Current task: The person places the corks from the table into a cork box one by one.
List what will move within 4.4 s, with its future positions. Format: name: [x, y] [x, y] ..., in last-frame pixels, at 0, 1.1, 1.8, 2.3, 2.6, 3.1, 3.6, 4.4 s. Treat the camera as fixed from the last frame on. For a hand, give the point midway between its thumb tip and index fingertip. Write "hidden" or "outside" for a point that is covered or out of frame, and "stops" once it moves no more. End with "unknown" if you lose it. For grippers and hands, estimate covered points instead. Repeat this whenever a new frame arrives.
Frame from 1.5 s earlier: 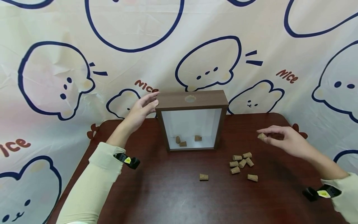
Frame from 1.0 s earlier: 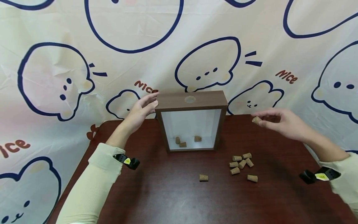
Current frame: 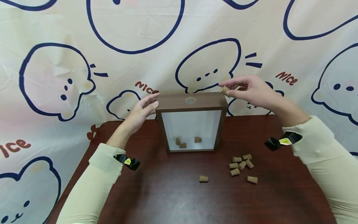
tan cork: [225, 91] [193, 93] [188, 140] stops
right hand: [220, 89] [191, 92] [190, 95] [219, 103] [243, 125] [271, 157] [268, 172] [252, 180]

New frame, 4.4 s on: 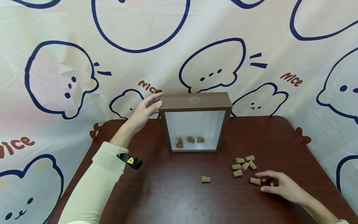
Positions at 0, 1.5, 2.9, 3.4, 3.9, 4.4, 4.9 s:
tan cork: [256, 181] [271, 158] [253, 98] [231, 94] [224, 90] [210, 91] [195, 93]
right hand: [255, 181] [267, 157] [248, 98] [226, 92] [219, 89] [206, 92] [193, 94]

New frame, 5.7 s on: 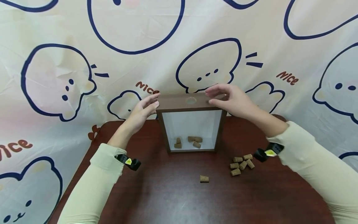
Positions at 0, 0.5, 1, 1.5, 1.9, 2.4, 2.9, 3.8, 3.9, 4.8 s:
tan cork: [248, 157] [248, 157] [248, 157] [248, 157] [248, 157] [246, 156] [245, 156] [255, 153] [258, 150] [266, 112]
right hand: [204, 97] [243, 119] [260, 139] [259, 148] [252, 151] [245, 153] [242, 154] [252, 152] [255, 150] [261, 112]

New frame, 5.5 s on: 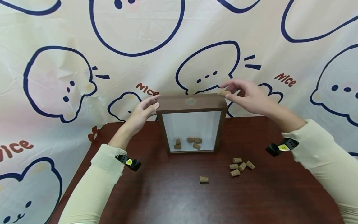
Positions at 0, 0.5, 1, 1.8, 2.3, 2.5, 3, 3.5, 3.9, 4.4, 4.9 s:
tan cork: [225, 94] [209, 92] [197, 93] [184, 147] stops
tan cork: [251, 166] [251, 166] [251, 166] [251, 166] [251, 166] [251, 166] [251, 166] [251, 166] [251, 166] [251, 164] [258, 156]
right hand: [219, 93] [205, 93] [194, 93] [200, 100] [243, 126] [257, 139] [269, 156] [255, 161] [244, 162] [244, 162] [254, 154]

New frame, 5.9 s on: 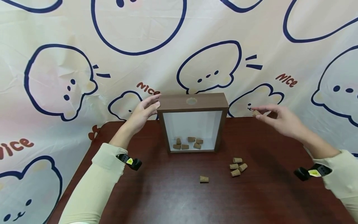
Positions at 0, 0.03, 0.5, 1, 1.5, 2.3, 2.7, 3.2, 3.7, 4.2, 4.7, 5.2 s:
tan cork: [257, 114] [256, 112] [239, 97] [216, 93] [210, 92] [197, 92] [191, 113] [174, 140] stops
right hand: [250, 113] [249, 111] [233, 96] [211, 93] [204, 92] [192, 92] [186, 96] [208, 105] [252, 130] [262, 156] [253, 164] [243, 166]

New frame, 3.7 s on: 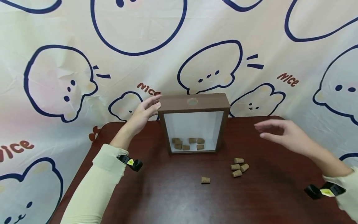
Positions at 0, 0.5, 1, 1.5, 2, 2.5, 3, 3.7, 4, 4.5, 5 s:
tan cork: [244, 167] [244, 167] [244, 167] [244, 167] [245, 169] [245, 169] [251, 165] [263, 149] [265, 137] [266, 119] [256, 103]
right hand: [253, 131] [264, 156] [255, 164] [244, 166] [241, 168] [239, 170] [246, 165] [258, 149] [260, 138] [262, 120] [251, 104]

